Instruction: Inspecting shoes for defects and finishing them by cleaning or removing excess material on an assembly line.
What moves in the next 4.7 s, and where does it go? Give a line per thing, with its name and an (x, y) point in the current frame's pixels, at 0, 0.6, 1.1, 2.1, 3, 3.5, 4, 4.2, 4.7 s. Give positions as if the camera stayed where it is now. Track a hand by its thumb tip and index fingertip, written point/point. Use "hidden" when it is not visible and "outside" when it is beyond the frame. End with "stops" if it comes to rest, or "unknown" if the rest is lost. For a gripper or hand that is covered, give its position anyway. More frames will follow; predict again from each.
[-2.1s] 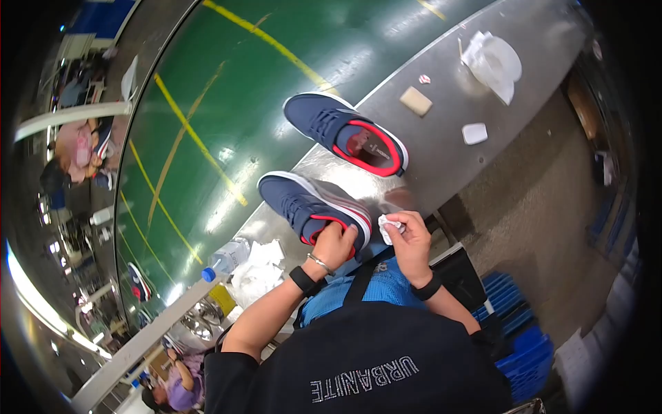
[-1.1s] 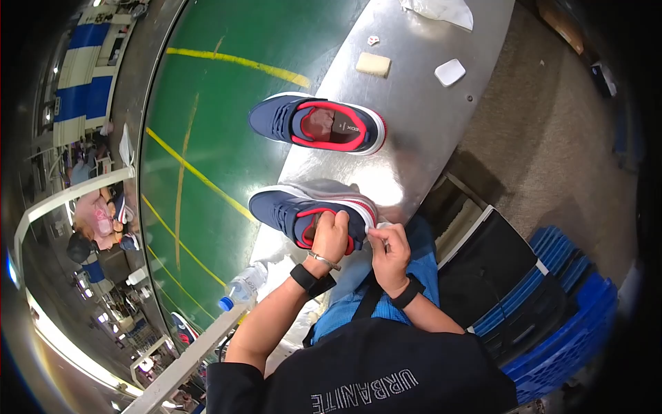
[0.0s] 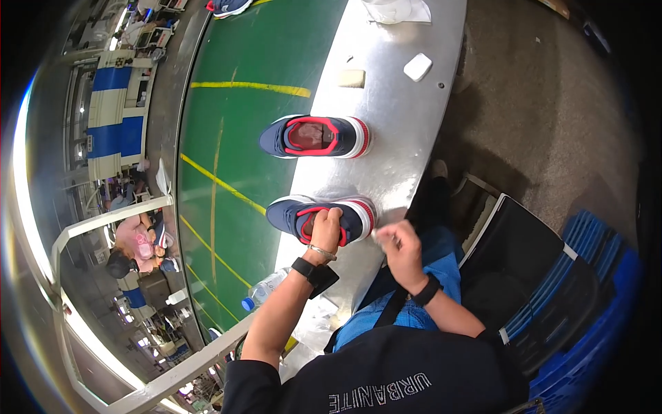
navy sneaker with red lining and white sole: (319, 218) (320, 218) (306, 234) (295, 262) (297, 268) (317, 264) stops
small white wiping cloth: (379, 235) (367, 221) (364, 242) (334, 264) (323, 271) (380, 240) (351, 246) (355, 256) (356, 252)
left hand: (337, 210)/(341, 216) (341, 211)/(342, 217) (294, 231)/(301, 226) (300, 260)/(309, 267) (289, 260)/(301, 260) (349, 249)/(348, 260) (347, 255)/(345, 259) stops
right hand: (381, 237)/(381, 237) (369, 223)/(370, 223) (362, 246)/(359, 234) (329, 263)/(327, 259) (316, 271)/(316, 267) (373, 242)/(374, 236) (353, 246)/(350, 242) (357, 256)/(353, 252) (358, 253)/(353, 247)

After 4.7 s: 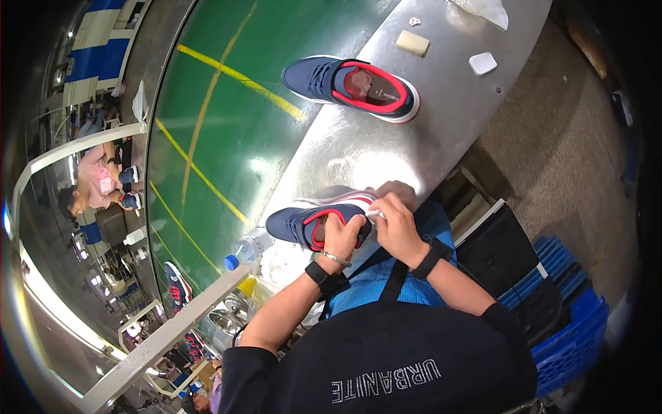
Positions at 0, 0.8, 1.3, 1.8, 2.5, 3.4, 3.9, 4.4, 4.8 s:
navy sneaker with red lining and white sole: (320, 220) (319, 223) (321, 221) (321, 227) (315, 223) (302, 231) (288, 223) (297, 238) (286, 234)
small white wiping cloth: (374, 213) (359, 201) (378, 265) (387, 264) (361, 232) (355, 225) (350, 227) (357, 249) (352, 240)
left hand: (360, 217)/(356, 220) (358, 218)/(354, 215) (352, 217)/(346, 220) (328, 236)/(328, 229) (336, 231)/(336, 230) (331, 228)/(331, 226) (343, 240)/(335, 225) (310, 235)/(317, 231) (329, 244)/(320, 222)
right hand: (375, 214)/(372, 208) (363, 200)/(354, 197) (385, 252)/(380, 249) (389, 255)/(384, 254) (368, 234)/(361, 232) (343, 225)/(346, 218) (340, 229)/(345, 222) (350, 248)/(349, 248) (336, 239)/(344, 232)

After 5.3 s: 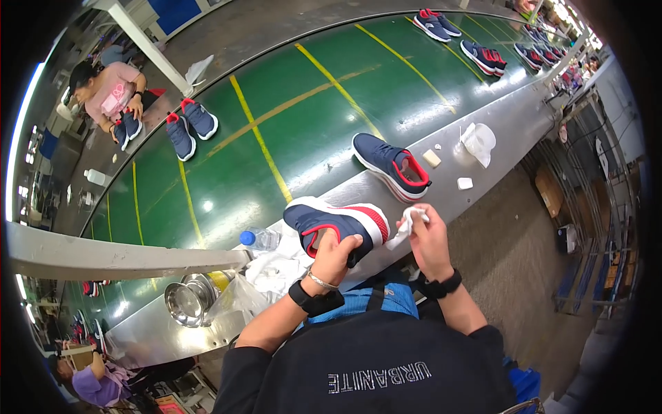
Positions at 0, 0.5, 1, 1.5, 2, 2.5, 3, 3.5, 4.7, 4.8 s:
navy sneaker with red lining and white sole: (335, 227) (340, 234) (321, 230) (338, 243) (342, 235) (335, 239) (337, 233) (336, 220) (335, 214) (335, 213)
navy sneaker with red lining and white sole: (392, 167) (392, 167) (392, 167) (392, 167) (392, 167) (392, 167) (392, 167) (392, 167) (401, 187) (400, 187)
small white wiping cloth: (408, 223) (388, 243) (378, 233) (399, 225) (381, 292) (393, 261) (397, 274) (444, 212) (440, 193) (440, 193)
left hand: (357, 238)/(357, 223) (357, 230)/(360, 230) (359, 239)/(354, 236) (352, 246)/(355, 245) (346, 233)/(346, 236) (340, 244)/(344, 239) (344, 248)/(347, 235) (356, 260)/(345, 253) (332, 237)/(334, 231) (332, 238)/(334, 231)
right hand: (411, 212)/(407, 210) (379, 241)/(383, 235) (369, 231)/(374, 228) (400, 222)/(398, 215) (389, 280)/(381, 277) (397, 257)/(394, 249) (402, 272)/(398, 268) (446, 207)/(445, 198) (420, 206)/(410, 197) (420, 207)/(410, 197)

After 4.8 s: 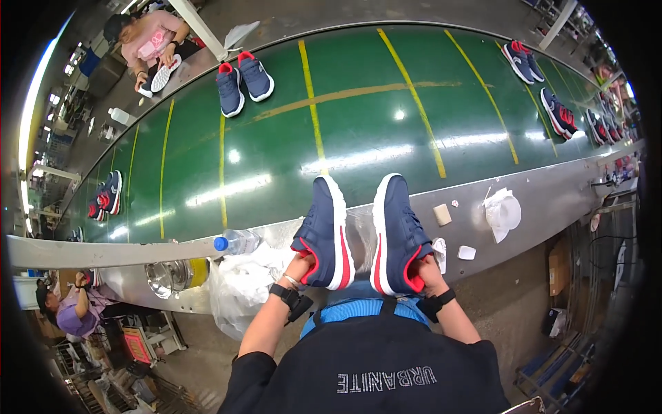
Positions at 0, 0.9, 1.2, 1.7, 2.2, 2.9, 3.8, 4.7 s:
navy sneaker with red lining and white sole: (326, 233) (320, 245) (320, 247) (313, 245) (321, 246) (324, 253) (323, 251) (329, 248)
navy sneaker with red lining and white sole: (397, 235) (379, 247) (378, 247) (380, 244) (362, 234) stops
small white wiping cloth: (440, 252) (440, 252) (440, 252) (440, 252) (440, 252) hidden (316, 242) (307, 276)
left hand: (313, 257)/(319, 249) (309, 262)/(314, 249) (307, 261)/(312, 247) (294, 268)/(292, 240) (325, 278)/(309, 243) (306, 252)/(306, 244) (312, 252)/(313, 236) (313, 251)/(315, 233)
right hand: (410, 261)/(406, 245) (396, 261)/(389, 248) (398, 257)/(390, 247) (401, 267)/(405, 237) (376, 267)/(384, 236) (419, 239)/(422, 229) (321, 241)/(321, 240) (317, 277)/(313, 277)

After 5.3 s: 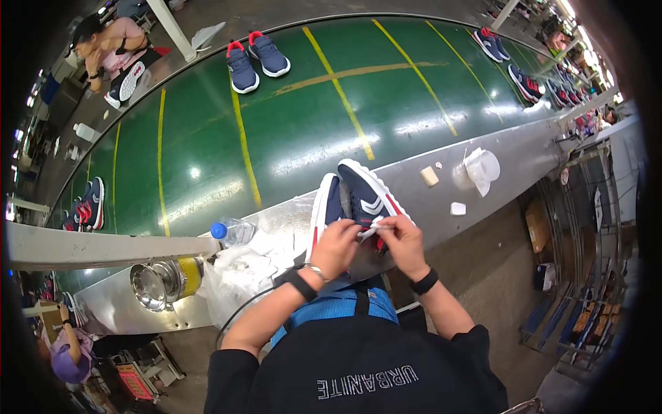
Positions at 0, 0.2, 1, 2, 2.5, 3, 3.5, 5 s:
small white wiping cloth: (372, 229) (382, 205) (365, 182) (403, 217) (385, 200) (390, 212) (407, 240) (416, 202)
left hand: (351, 243)/(357, 221) (377, 235)/(383, 213) (379, 229)/(380, 206) (373, 231)/(375, 212) (378, 233)/(377, 212) (377, 236)/(379, 215) (376, 235)/(378, 214) (298, 205)/(323, 199)
right hand: (377, 233)/(377, 228) (388, 205)/(385, 201) (371, 178)/(364, 175) (404, 227)/(401, 224) (387, 199)/(383, 193) (391, 205)/(387, 203) (417, 231)/(416, 229) (386, 212)/(396, 175)

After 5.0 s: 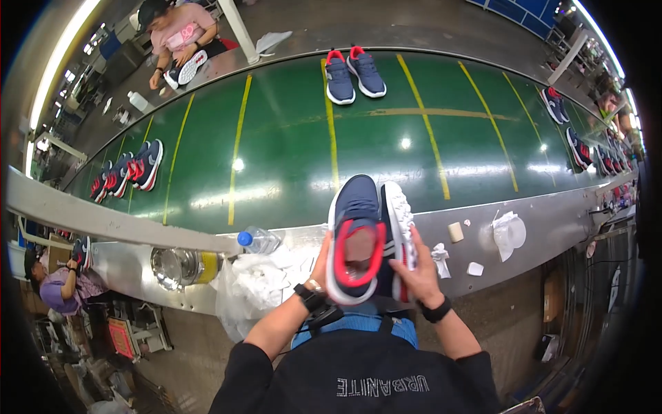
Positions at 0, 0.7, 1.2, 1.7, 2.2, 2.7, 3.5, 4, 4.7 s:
navy sneaker with red lining and white sole: (355, 240) (351, 254) (342, 262) (330, 279) (332, 258) (341, 235) (330, 215) stops
navy sneaker with red lining and white sole: (396, 243) (414, 247) (380, 252) stops
left hand: (325, 233)/(351, 232) (328, 247)/(346, 249) (324, 253)/(340, 253) (309, 260)/(330, 263) (323, 250)/(332, 243) (318, 224)/(330, 220) (298, 202)/(326, 196) (297, 212)/(329, 203) (311, 219)/(334, 213)
right hand: (406, 259)/(424, 227) (430, 256)/(418, 247) (403, 269)/(404, 242) (376, 223)/(370, 197) (347, 278)/(343, 253) (345, 334)/(336, 326) (378, 303)/(382, 277) (339, 307)/(344, 263) (338, 296)/(337, 270)

